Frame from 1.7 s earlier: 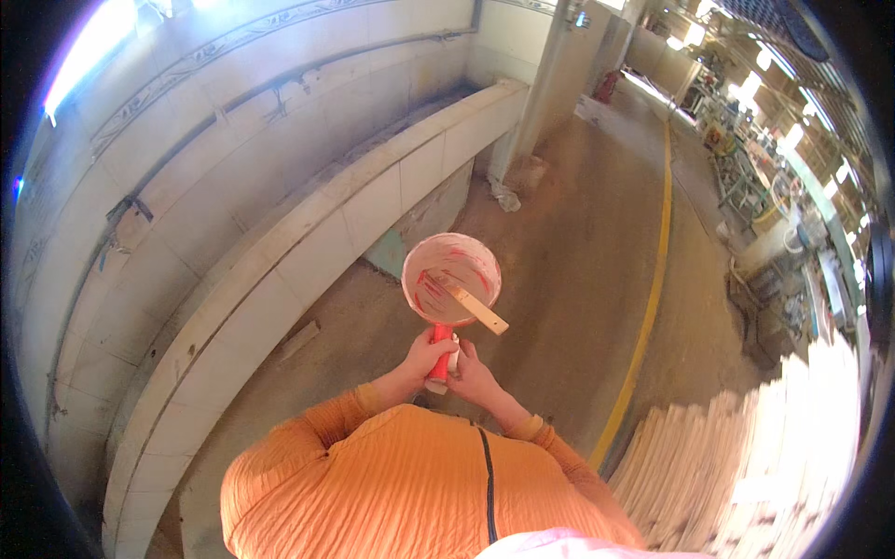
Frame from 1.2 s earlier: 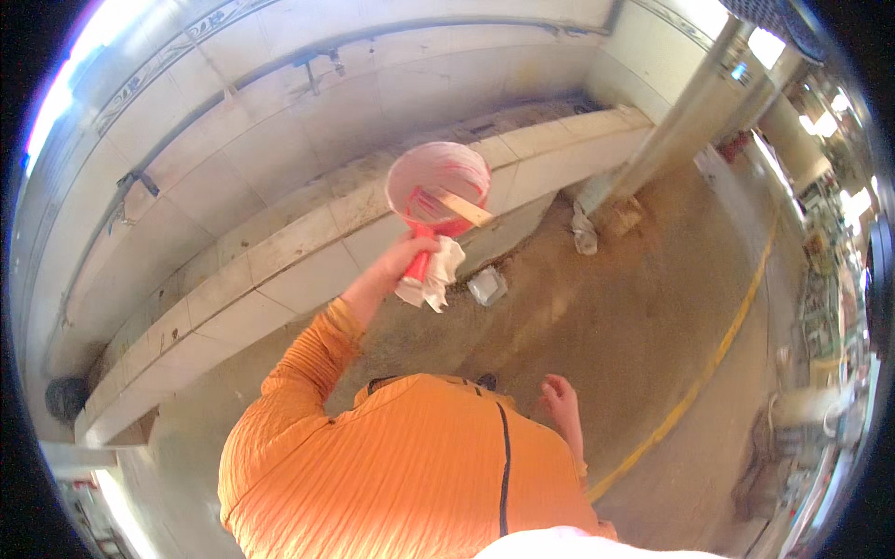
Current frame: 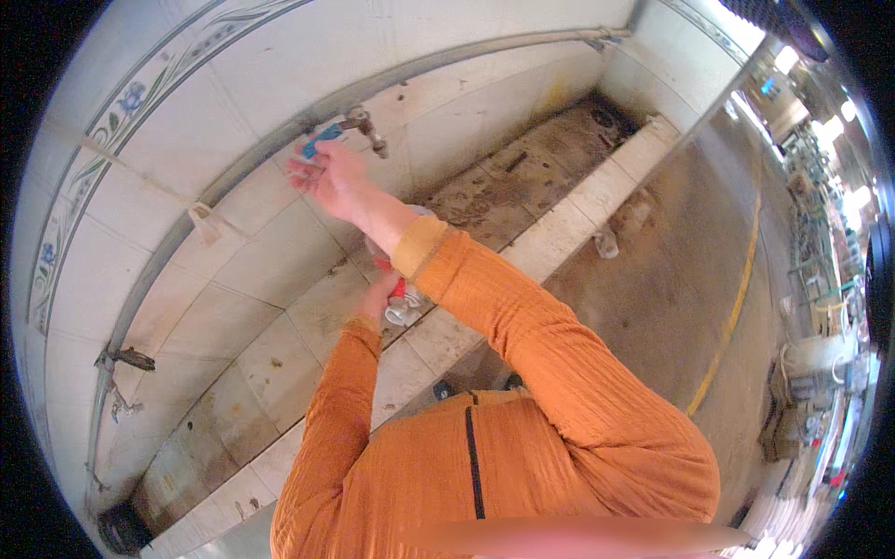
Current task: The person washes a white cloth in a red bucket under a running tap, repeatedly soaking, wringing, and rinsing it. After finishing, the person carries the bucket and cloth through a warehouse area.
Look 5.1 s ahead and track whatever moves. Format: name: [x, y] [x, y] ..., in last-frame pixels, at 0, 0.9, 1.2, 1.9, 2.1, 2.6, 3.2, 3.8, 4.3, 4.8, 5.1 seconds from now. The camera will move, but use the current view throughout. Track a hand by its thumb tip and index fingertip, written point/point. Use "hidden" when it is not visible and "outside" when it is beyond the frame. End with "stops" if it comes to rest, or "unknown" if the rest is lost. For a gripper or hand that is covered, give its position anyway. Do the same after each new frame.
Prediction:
red plastic bucket with handle: [396, 240] [416, 240] [416, 240] [416, 240] [416, 240] [413, 242] [417, 242] [414, 244] [410, 249] [422, 244] [428, 254]
white cloth: [404, 306] [361, 290] [351, 314] [398, 311] [403, 343] [417, 314] [388, 270] [408, 242] [404, 247] [415, 243] [425, 259]
wooden-handled brush: hidden [431, 260] [431, 260] [432, 250] [431, 253] [431, 240] [456, 236] [427, 243] [417, 247] [430, 245] [450, 246]
blue tap lever: [323, 140] [378, 155] [385, 148] stops
left hand: [413, 270]/[415, 264] [348, 256]/[353, 259] [336, 298]/[334, 280] [392, 271]/[382, 277] [407, 323]/[392, 317] [421, 299]/[417, 299] [370, 249]/[364, 259] [407, 287]/[398, 288] [408, 293]/[400, 292] [411, 288]/[401, 289] [415, 285]/[409, 291]
right hand: [325, 135]/[309, 140] [375, 142]/[375, 165] [384, 134]/[391, 156] [441, 259]/[437, 245] [441, 261]/[438, 250] [440, 247]/[442, 247] [471, 236]/[472, 230] [446, 242]/[446, 237] [440, 248]/[436, 246] [449, 240]/[450, 238] [471, 239]/[470, 239]

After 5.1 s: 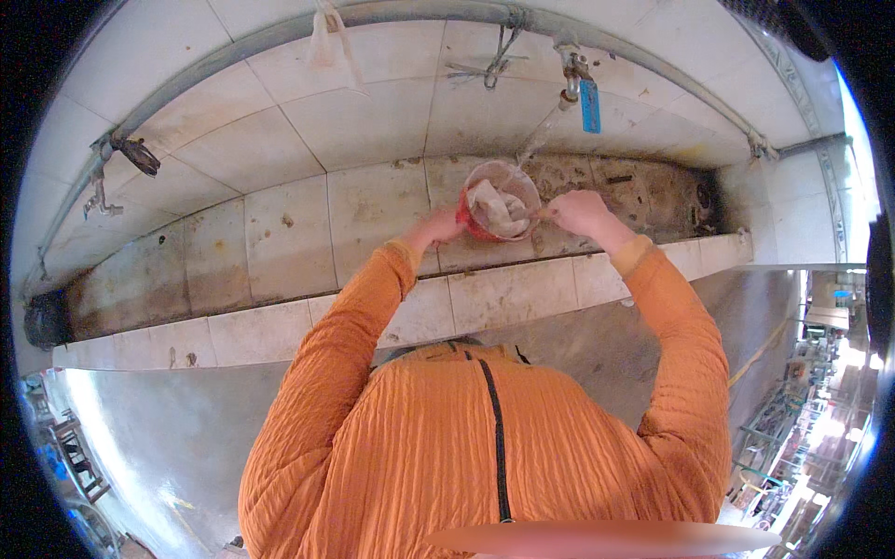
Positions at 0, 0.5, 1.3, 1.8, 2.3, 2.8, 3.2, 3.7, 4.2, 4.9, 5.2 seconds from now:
red plastic bucket with handle: [499, 201] [499, 179] [471, 174] [496, 177] [508, 180] [510, 182] [496, 178] [489, 177] [483, 173] [492, 176] [465, 174]
white cloth: [496, 205] [496, 178] [482, 188] [494, 174] [503, 183] [511, 187] [492, 177] [493, 175] [483, 174] [491, 165] [473, 132]
wooden-handled brush: [538, 214] [544, 193] [512, 184] [534, 196] [534, 206] [542, 219] [523, 187] [524, 197] [513, 183] [532, 209] [508, 173]
left hand: [469, 222]/[457, 224] [467, 187]/[454, 180] [455, 186]/[444, 179] [464, 189]/[452, 176] [471, 190]/[457, 181] [468, 192]/[454, 180] [463, 187]/[447, 176] [452, 191]/[434, 181] [451, 186]/[438, 173] [456, 182]/[440, 173] [444, 178]/[432, 167]
right hand: [552, 216]/[549, 215] [539, 197]/[536, 190] [515, 193]/[515, 188] [540, 202]/[542, 201] [530, 216]/[526, 216] [536, 219]/[534, 218] [524, 196]/[525, 192] [514, 205]/[513, 202] [509, 191]/[507, 189] [521, 213]/[515, 207] [517, 184]/[513, 174]

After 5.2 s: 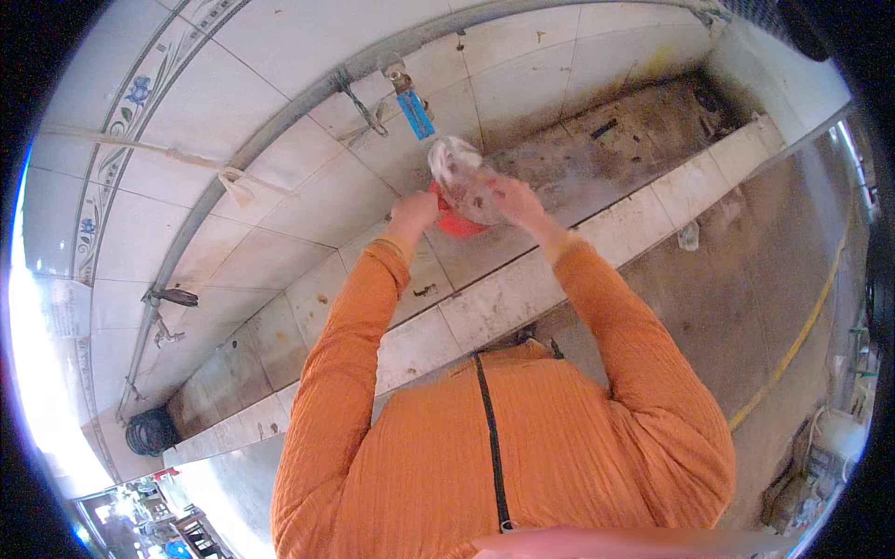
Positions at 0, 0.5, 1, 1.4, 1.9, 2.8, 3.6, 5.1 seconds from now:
red plastic bucket with handle: [466, 200] [486, 201] [497, 202] [484, 207] [486, 207] [481, 194] [491, 195] [495, 193]
white cloth: [454, 162] [476, 166] [499, 160] [495, 172] [500, 198] [487, 194] [512, 190] [519, 192]
wooden-handled brush: [485, 187] [491, 189] [520, 174] [522, 188] [523, 211] [511, 227] [539, 199] [539, 199]
right hand: [507, 193]/[505, 184] [508, 206]/[509, 200] [528, 186]/[523, 180] [533, 198]/[533, 195] [536, 221]/[535, 215] [519, 230]/[519, 229] [543, 206]/[544, 203] [541, 211]/[539, 204]

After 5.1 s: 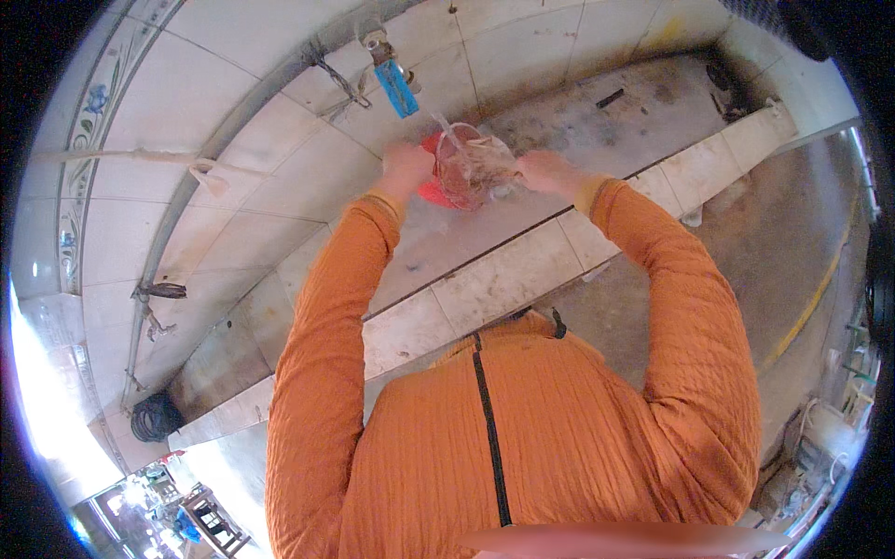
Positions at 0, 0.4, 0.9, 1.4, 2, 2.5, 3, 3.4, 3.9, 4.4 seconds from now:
red plastic bucket with handle: [460, 168] [461, 162] [441, 171] [445, 169] [442, 181] [444, 179] [437, 201] [447, 197] [445, 178] [444, 170]
white cloth: [487, 164] [487, 160] [453, 163] [445, 171] [439, 188] [449, 178] [442, 189] [451, 187] [458, 169] [454, 146]
wooden-handled brush: [510, 169] [504, 181] [460, 168] [460, 181] [466, 192] [482, 184] [479, 188] [487, 170] [501, 192] [494, 161]
left hand: [420, 174]/[415, 168] [418, 175]/[409, 164] [417, 188]/[401, 180] [415, 186]/[402, 176] [389, 157]/[368, 152] [396, 137]/[374, 135] [390, 143]/[371, 141] [387, 141]/[379, 147] [379, 143]/[376, 150] [387, 144]/[379, 146]
right hand: [513, 182]/[511, 173] [496, 196]/[493, 190] [463, 174]/[461, 165] [466, 186]/[461, 182] [472, 193]/[471, 193] [491, 199]/[488, 190] [494, 201]/[488, 193] [505, 180]/[501, 176] [511, 193]/[510, 188] [513, 170]/[511, 168]

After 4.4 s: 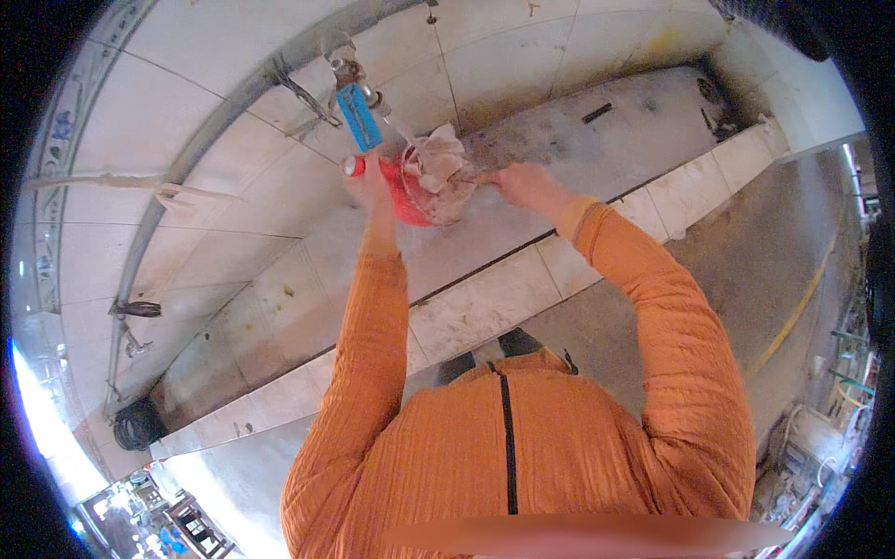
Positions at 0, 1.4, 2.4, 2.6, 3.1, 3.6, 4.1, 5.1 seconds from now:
red plastic bucket with handle: [425, 186] [473, 178] [482, 183] [447, 176] [472, 194] [492, 203] [476, 195] [465, 190]
white cloth: [438, 161] [470, 155] [451, 165] [419, 173] [453, 174] [471, 204] [458, 192] [487, 169]
wooden-handled brush: [478, 179] [499, 141] [492, 165] [462, 182] [499, 156] [481, 177] [485, 177] [513, 149]
left hand: [369, 156]/[360, 158] [468, 231]/[463, 223] [486, 228]/[483, 223] [465, 226]/[463, 222] [470, 239]/[470, 238] [469, 238]/[469, 230] [471, 240]/[467, 236] [461, 235]/[459, 234]
right hand: [497, 189]/[495, 186] [497, 150]/[503, 147] [478, 172]/[489, 164] [464, 184]/[470, 178] [491, 167]/[504, 156] [474, 182]/[478, 174] [483, 188]/[487, 180] [518, 140]/[527, 138]

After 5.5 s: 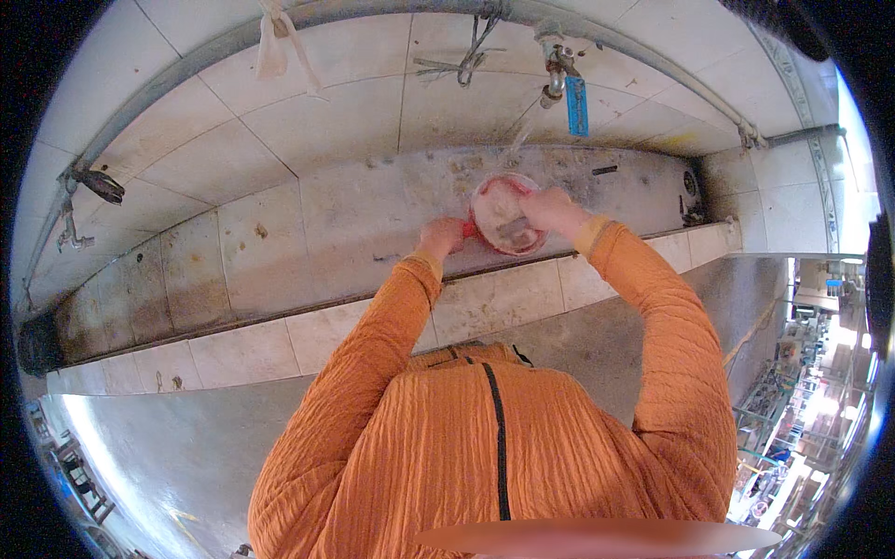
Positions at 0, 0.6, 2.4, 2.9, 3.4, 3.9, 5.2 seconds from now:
red plastic bucket with handle: [509, 214] [504, 199] [528, 213] [528, 213] [528, 213] [528, 213] [492, 199]
white cloth: [502, 205] [529, 198] [484, 171] [458, 168] [452, 189] [460, 188] [471, 196]
wooden-handled brush: [516, 226] [480, 190] hidden hidden hidden hidden [454, 222]
left hand: [456, 236]/[456, 231] [454, 232]/[447, 225] [464, 171]/[453, 179] [466, 173]/[461, 180] [467, 184]/[457, 193] [477, 183]/[470, 190] [441, 227]/[436, 227]
right hand: [527, 208]/[529, 206] [559, 212]/[554, 211] [479, 179]/[471, 175] [467, 147]/[466, 141] [458, 158]/[460, 154] [458, 148]/[461, 142] [478, 155]/[486, 156]

